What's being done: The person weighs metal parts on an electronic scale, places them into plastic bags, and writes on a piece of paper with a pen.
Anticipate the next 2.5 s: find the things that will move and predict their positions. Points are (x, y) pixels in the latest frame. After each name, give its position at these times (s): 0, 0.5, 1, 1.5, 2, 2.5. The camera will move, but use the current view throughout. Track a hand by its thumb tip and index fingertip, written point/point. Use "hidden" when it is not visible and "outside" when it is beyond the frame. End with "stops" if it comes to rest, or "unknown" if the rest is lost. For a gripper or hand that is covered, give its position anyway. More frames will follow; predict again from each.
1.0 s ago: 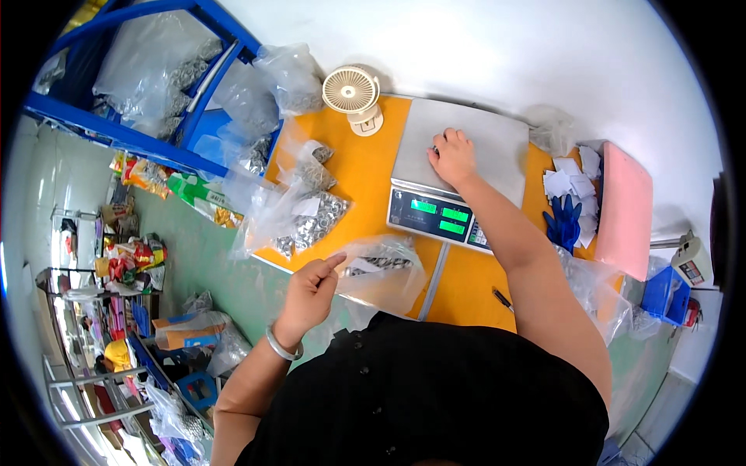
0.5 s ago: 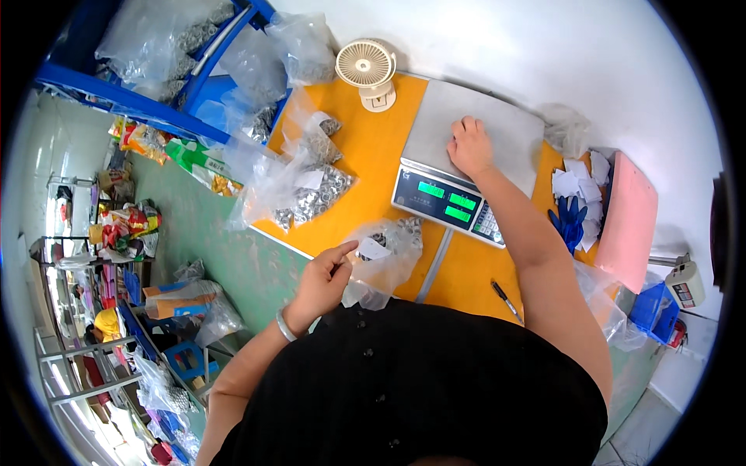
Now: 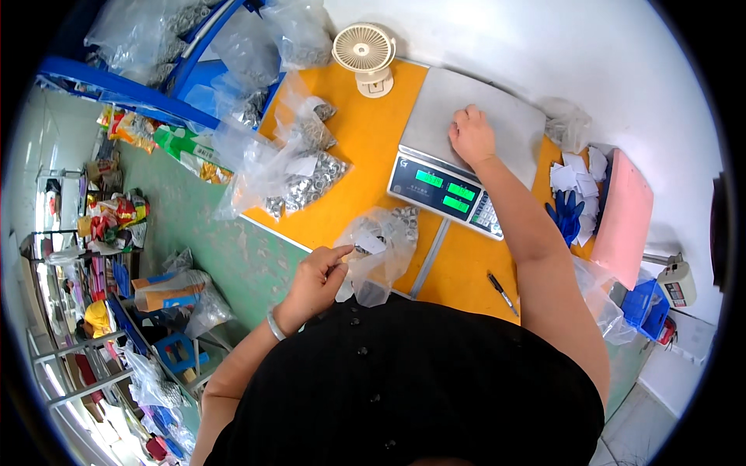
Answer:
clear plastic bag of metal parts: (380, 250) (378, 253) (378, 253) (378, 253) (383, 271) (380, 251)
handful of small metal parts: (457, 130) (461, 128) (468, 128) (497, 129) (349, 251) hidden
left hand: (343, 267)/(349, 249) (350, 292)/(352, 262) (348, 300)/(349, 266) (349, 295)/(350, 264) (345, 274)/(349, 269) (339, 267)/(342, 263)
right hand: (454, 126)/(457, 120) (456, 123)/(457, 121) (461, 119)/(465, 119) (491, 101)/(492, 102) (332, 252)/(338, 252) (379, 209)/(376, 203)

